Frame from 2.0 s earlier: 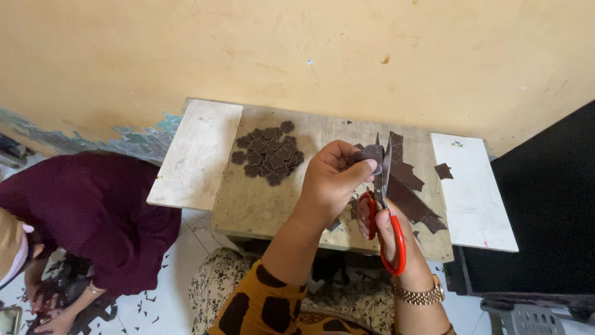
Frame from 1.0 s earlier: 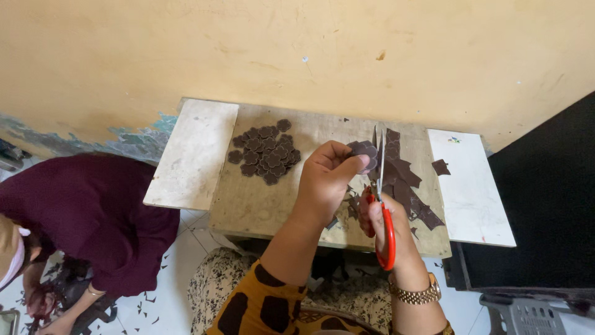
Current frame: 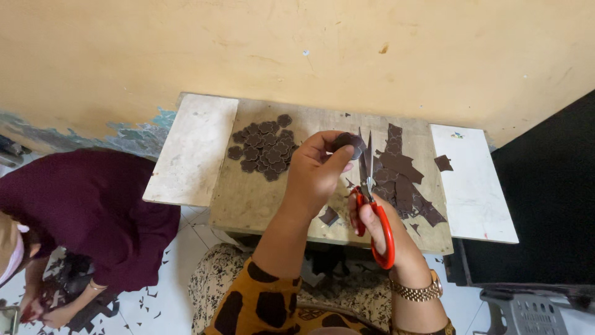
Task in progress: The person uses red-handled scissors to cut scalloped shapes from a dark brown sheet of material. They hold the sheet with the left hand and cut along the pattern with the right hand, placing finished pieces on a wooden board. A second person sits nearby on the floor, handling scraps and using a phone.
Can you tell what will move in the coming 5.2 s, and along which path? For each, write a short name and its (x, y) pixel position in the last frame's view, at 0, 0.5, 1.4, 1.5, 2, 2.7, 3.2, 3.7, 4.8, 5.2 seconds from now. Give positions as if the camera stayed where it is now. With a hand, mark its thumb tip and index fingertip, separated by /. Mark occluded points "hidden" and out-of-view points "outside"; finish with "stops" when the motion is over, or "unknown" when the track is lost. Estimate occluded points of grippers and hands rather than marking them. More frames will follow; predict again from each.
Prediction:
small brown flower cutout: (350, 145) (357, 149) (355, 149) (357, 149) (358, 154) stops
left hand: (349, 150)/(350, 140) (360, 155)/(357, 139) (360, 153)/(359, 139) (361, 155)/(359, 142) (361, 160)/(361, 148) (360, 163)/(360, 148) (363, 160)/(361, 146) (363, 160)/(361, 149) stops
right hand: (366, 207)/(350, 212) (372, 209)/(355, 214) (373, 205)/(362, 216) (373, 205)/(361, 215) (373, 210)/(360, 215) (373, 213)/(359, 216) (370, 214)/(350, 209) (371, 212)/(357, 214) stops

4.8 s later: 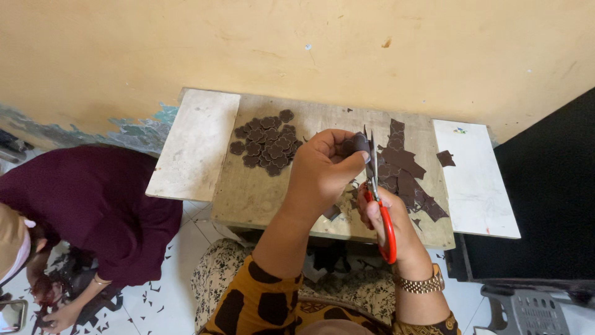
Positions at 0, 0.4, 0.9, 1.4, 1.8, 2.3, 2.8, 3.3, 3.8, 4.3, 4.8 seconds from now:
small brown flower cutout: (357, 147) (358, 150) (360, 153) (358, 154) (364, 157) (368, 160) (373, 157) (372, 155) (371, 163) stops
left hand: (363, 154)/(362, 144) (362, 157)/(362, 145) (362, 157)/(359, 147) (361, 160)/(360, 148) (365, 159)/(362, 154) (367, 162)/(367, 161) (373, 158)/(370, 160) (370, 157)/(367, 158) (368, 158)/(371, 164) stops
right hand: (369, 201)/(361, 210) (372, 202)/(360, 210) (380, 210)/(354, 212) (370, 210)/(363, 211) (377, 212)/(359, 209) (384, 207)/(358, 207) (385, 199)/(362, 205) (381, 197)/(363, 205) (388, 203)/(358, 218) (383, 203)/(363, 208) (386, 209)/(360, 211)

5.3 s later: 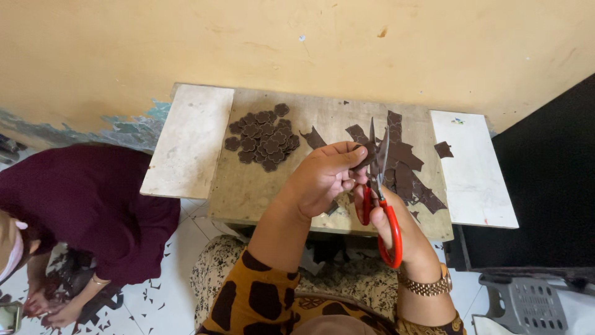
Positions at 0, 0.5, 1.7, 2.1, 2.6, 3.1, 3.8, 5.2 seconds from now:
red-handled scissors: (377, 189) (381, 185) (373, 186) (375, 183) (380, 184) (381, 193) (384, 197) (391, 191)
small brown flower cutout: (365, 154) (368, 152) (355, 148) (351, 147) (296, 146) (292, 159) stops
brown strip with flower outlines: (312, 138) (312, 138) (312, 138) (312, 138) (312, 138) (312, 138) (312, 138) (337, 166)
left hand: (361, 149)/(363, 161) (367, 147)/(370, 151) (360, 147)/(360, 151) (357, 148)/(356, 146) (304, 144)/(297, 136) (296, 177)/(266, 154) (297, 153)/(272, 131) (349, 190)/(328, 165)
right hand: (378, 211)/(355, 191) (379, 199)/(364, 204) (375, 192)/(362, 209) (374, 190)/(359, 202) (379, 189)/(367, 205) (374, 195)/(367, 211) (370, 200)/(365, 217) (376, 191)/(371, 204)

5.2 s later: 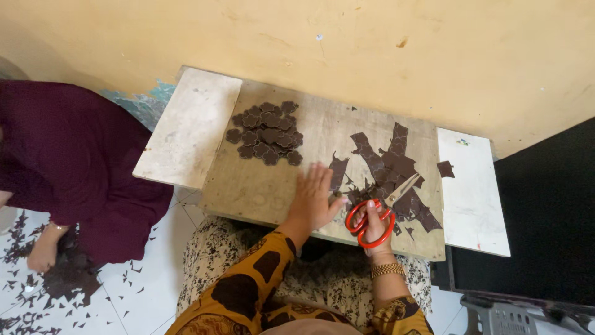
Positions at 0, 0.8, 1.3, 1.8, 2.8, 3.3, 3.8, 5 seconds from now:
red-handled scissors: (387, 203) (384, 207) (380, 206) (382, 205) (384, 204) (430, 152) (467, 165) (379, 197)
brown strip with flower outlines: (337, 172) (333, 174) (331, 162) (331, 168) (337, 167) (370, 142) (373, 160) (367, 155)
left hand: (345, 197)/(327, 168) (340, 193)/(321, 174) (328, 175)/(324, 167) (329, 216)/(324, 209) (329, 170)/(325, 165) (350, 135)/(352, 126) (372, 167)/(374, 155) (368, 152)/(370, 151)
right hand: (372, 200)/(365, 212) (366, 207)/(360, 219) (363, 205)/(358, 216) (366, 202)/(361, 211) (366, 204)/(361, 215) (393, 142)/(399, 147) (400, 164)/(418, 167) (346, 209)/(357, 210)

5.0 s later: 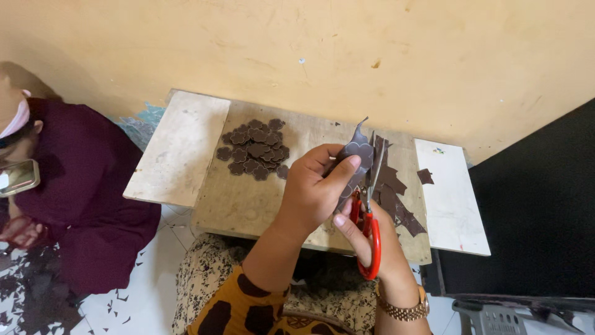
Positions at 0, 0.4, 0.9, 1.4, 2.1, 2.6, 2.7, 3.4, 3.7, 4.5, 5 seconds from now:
brown strip with flower outlines: (352, 166) (351, 171) (351, 171) (353, 175) (350, 172) (342, 174) (342, 175) (343, 175) (343, 175) (351, 182) (355, 185)
left hand: (353, 162)/(355, 162) (353, 166)/(355, 166) (354, 169)/(355, 172) (354, 170)/(355, 171) (357, 172)/(354, 174) (350, 177)/(346, 177) (350, 178)/(345, 178) (350, 182)/(345, 179) (351, 179)/(347, 179) (358, 181)/(357, 182) (361, 181)/(358, 184)
right hand: (336, 219)/(346, 219) (352, 222)/(346, 220) (344, 224)/(347, 223) (366, 222)/(353, 228) (366, 228)/(350, 227) (359, 232)/(357, 236) (359, 230)/(357, 236) (361, 232)/(354, 235) (365, 231)/(353, 235) (372, 229)/(354, 237) (372, 228)/(348, 229)

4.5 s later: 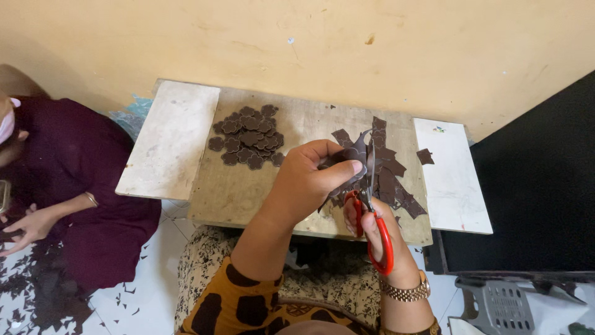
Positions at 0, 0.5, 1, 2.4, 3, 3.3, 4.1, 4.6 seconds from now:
red-handled scissors: (367, 201) (366, 199) (366, 197) (352, 194) (367, 199) stops
brown strip with flower outlines: (348, 167) (351, 170) (352, 170) (325, 153) (341, 162) (335, 159) (327, 150) (333, 153)
left hand: (354, 166)/(354, 167) (358, 166)/(354, 169) (358, 162)/(355, 163) (343, 150)/(346, 146) (357, 159)/(367, 163) (352, 152)/(359, 157) (351, 154)/(354, 147) (356, 158)/(358, 153)
right hand: (370, 214)/(353, 223) (371, 213)/(346, 215) (365, 205)/(348, 214) (343, 205)/(333, 209) (367, 209)/(339, 194) (365, 205)/(345, 216) (369, 214)/(344, 217) (370, 215)/(346, 214)

